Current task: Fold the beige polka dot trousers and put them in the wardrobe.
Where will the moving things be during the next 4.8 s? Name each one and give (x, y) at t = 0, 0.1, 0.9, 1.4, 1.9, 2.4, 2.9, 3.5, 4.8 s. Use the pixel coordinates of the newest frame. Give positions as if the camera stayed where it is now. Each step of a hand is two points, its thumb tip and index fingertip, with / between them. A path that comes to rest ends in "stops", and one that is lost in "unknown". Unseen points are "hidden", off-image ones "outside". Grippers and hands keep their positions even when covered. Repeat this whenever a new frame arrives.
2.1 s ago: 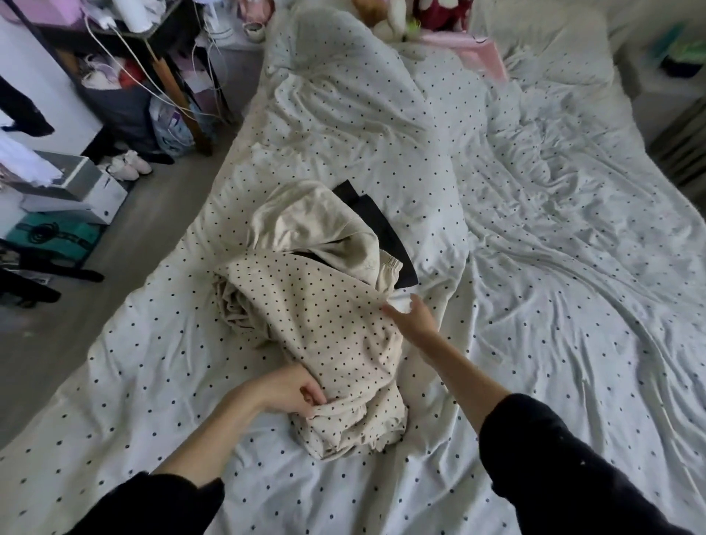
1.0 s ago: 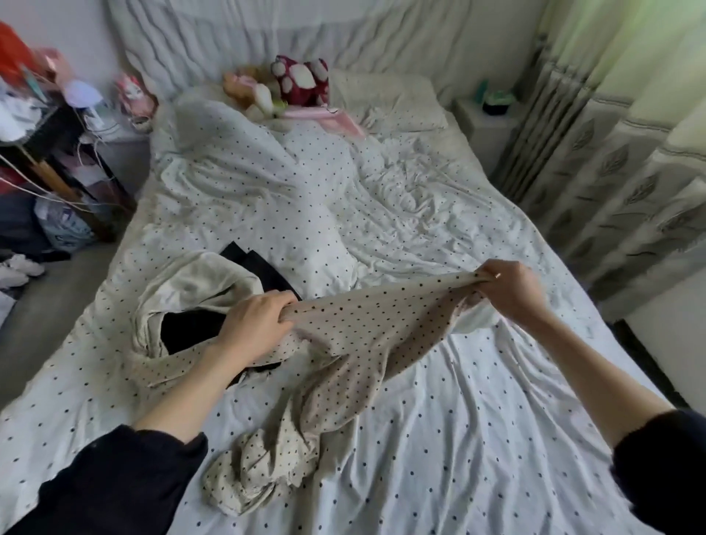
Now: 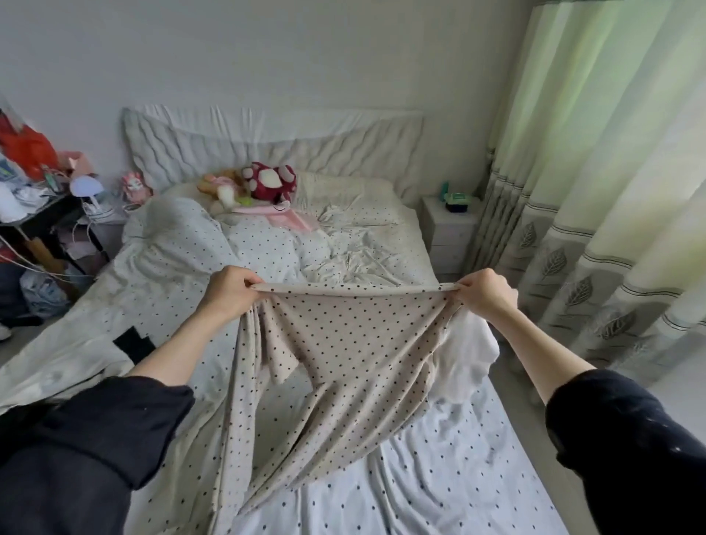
beige polka dot trousers: (347, 370) (346, 351) outside outside (365, 519) outside outside outside outside
left hand: (270, 293)/(269, 292) (269, 273)/(274, 269) outside (343, 453)/(348, 449) (361, 409)/(360, 409) (297, 457)/(288, 444) outside outside (87, 523)/(98, 511)
right hand: (459, 287)/(454, 295) (459, 271)/(452, 276) outside (472, 490)/(475, 482) (488, 447)/(480, 444) (414, 451)/(419, 439) outside/(225, 528) (168, 524)/(170, 513) (256, 448)/(258, 445)

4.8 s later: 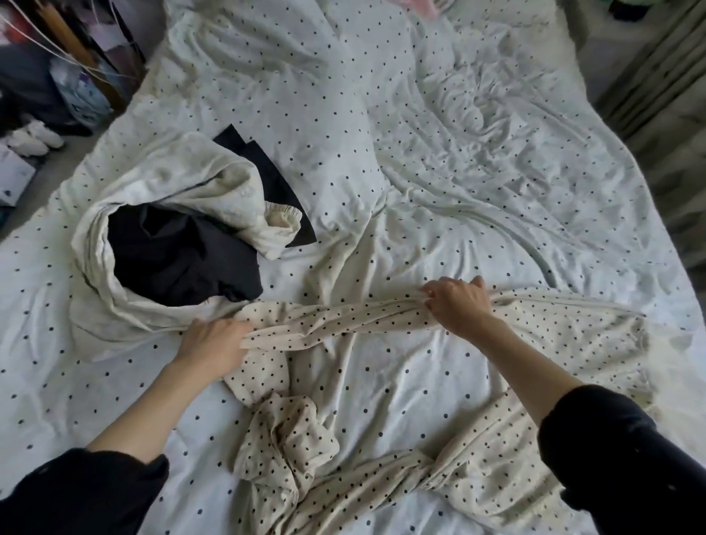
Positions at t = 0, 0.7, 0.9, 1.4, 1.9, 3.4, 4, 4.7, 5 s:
beige polka dot trousers: (502, 425) (513, 339) (499, 330) (519, 324) (480, 308) (297, 260) (325, 260) (441, 300) (443, 306)
left hand: (248, 341)/(254, 331) (362, 239)/(359, 249) (370, 218)/(366, 222) (364, 331)/(367, 306) (266, 357)/(259, 335) (104, 214)/(103, 201) (140, 202)/(127, 194) (277, 413)/(271, 383) (253, 429)/(250, 417)
right hand: (428, 292)/(423, 289) (440, 241)/(444, 245) (446, 227)/(449, 224) (420, 335)/(429, 314) (353, 329)/(353, 321) (162, 246)/(186, 228) (222, 225)/(227, 204) (298, 428)/(330, 432) (316, 443)/(318, 458)

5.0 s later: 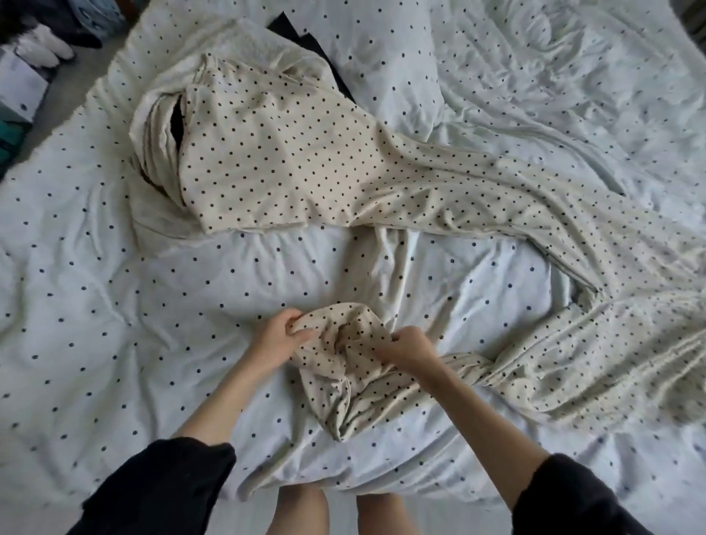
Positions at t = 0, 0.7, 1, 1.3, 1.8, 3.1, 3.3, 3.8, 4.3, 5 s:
beige polka dot trousers: (518, 215) (331, 203) (327, 202) (386, 206) (403, 217) (425, 215) (427, 221) (432, 207) (418, 338) (548, 333)
left hand: (315, 329)/(310, 319) (136, 371)/(125, 375) (145, 405)/(135, 411) (176, 391)/(188, 369) (179, 371)/(163, 393) (208, 398)/(210, 400) (167, 412)/(148, 422) (147, 272)/(159, 259) (340, 361)/(355, 350) (470, 388)/(501, 353)
right hand: (377, 343)/(379, 357) (127, 245)/(117, 246) (170, 302)/(173, 270) (255, 413)/(256, 366) (267, 379)/(278, 379) (307, 381)/(311, 381) (275, 419)/(295, 417) (283, 270)/(287, 254) (487, 375)/(485, 362) outside/(683, 382)

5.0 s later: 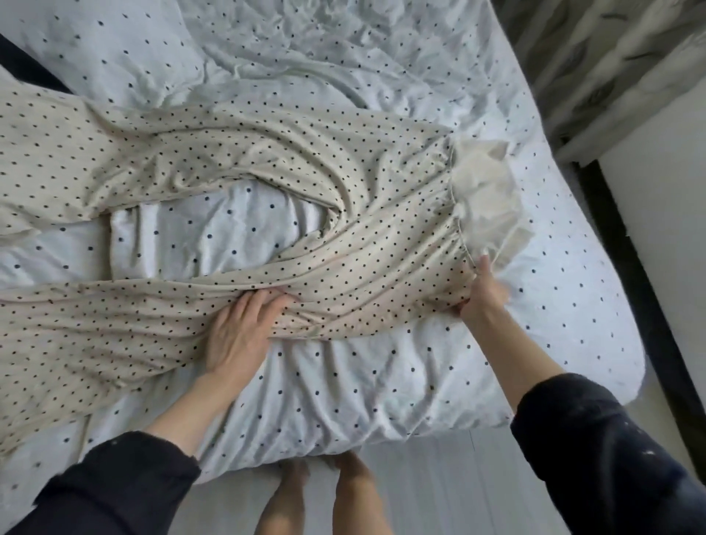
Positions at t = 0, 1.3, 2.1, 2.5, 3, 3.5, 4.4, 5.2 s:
beige polka dot trousers: (320, 265) (168, 187) (193, 167) (185, 159) (134, 176) (44, 185) outside outside
left hand: (251, 343)/(277, 299) (79, 142)/(88, 142) (117, 159)/(121, 136) (83, 261)/(76, 247) (42, 333)/(57, 301) outside outside outside
right hand: (479, 252)/(470, 272) (471, 148)/(487, 157) (328, 114)/(332, 119) (141, 189)/(138, 186) (67, 264)/(73, 277) outside outside outside

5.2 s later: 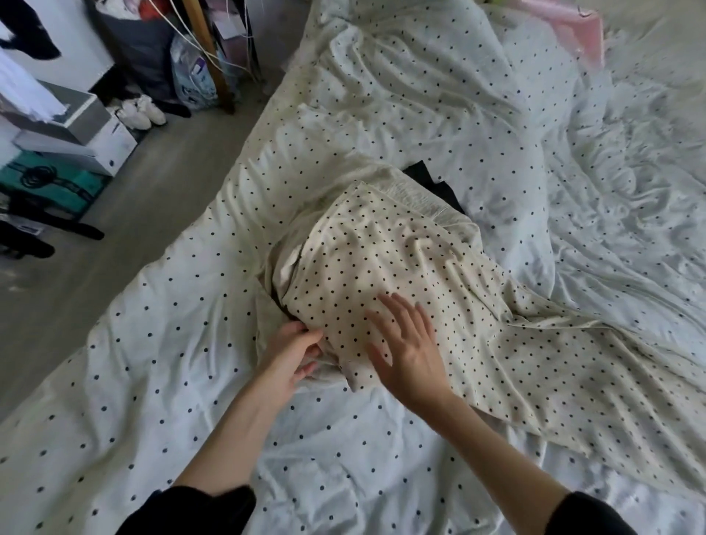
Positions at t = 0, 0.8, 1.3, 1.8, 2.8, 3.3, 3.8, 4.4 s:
beige polka dot trousers: (496, 342) (513, 357) (505, 369) (620, 420) (607, 399) (595, 394) outside (674, 423)
left hand: (325, 335)/(324, 330) (322, 336)/(325, 332) (313, 312)/(310, 334) (462, 326)/(459, 312) (492, 247)/(494, 237) (432, 304)/(416, 317) (645, 377)/(645, 360) (533, 416)/(478, 365)
right hand: (367, 343)/(373, 314) (391, 300)/(385, 308) (351, 358)/(350, 349) (514, 331)/(485, 325) (459, 349)/(464, 355) (463, 374)/(482, 388) (624, 405)/(602, 403) (558, 468)/(562, 457)

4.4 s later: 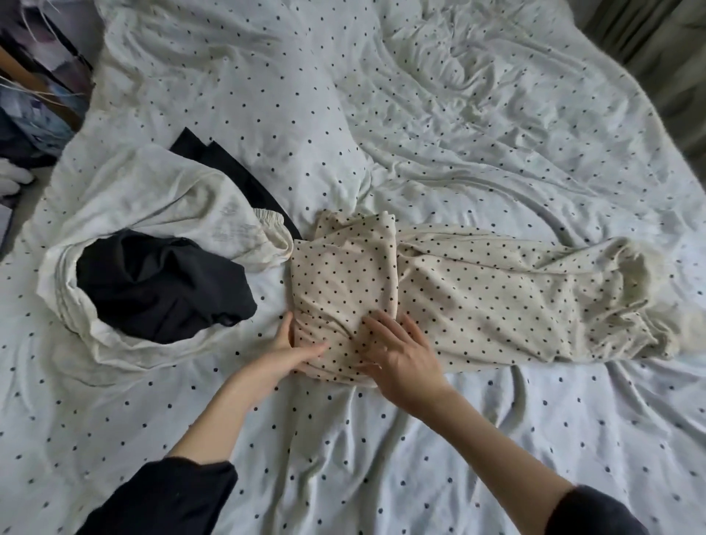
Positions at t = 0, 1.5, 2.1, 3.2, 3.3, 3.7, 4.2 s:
beige polka dot trousers: (469, 298) (598, 287) (593, 302) (608, 314) (608, 316) (655, 332) hidden
left hand: (333, 342)/(300, 311) (584, 231)/(583, 221) (561, 294)/(534, 286) (612, 279)/(567, 273) (616, 285)/(568, 275) (660, 304)/(629, 293) unknown
right hand: (367, 381)/(368, 370) (621, 268)/(574, 262) (622, 315)/(609, 300) (670, 307)/(659, 316) (661, 303)/(653, 320) outside unknown

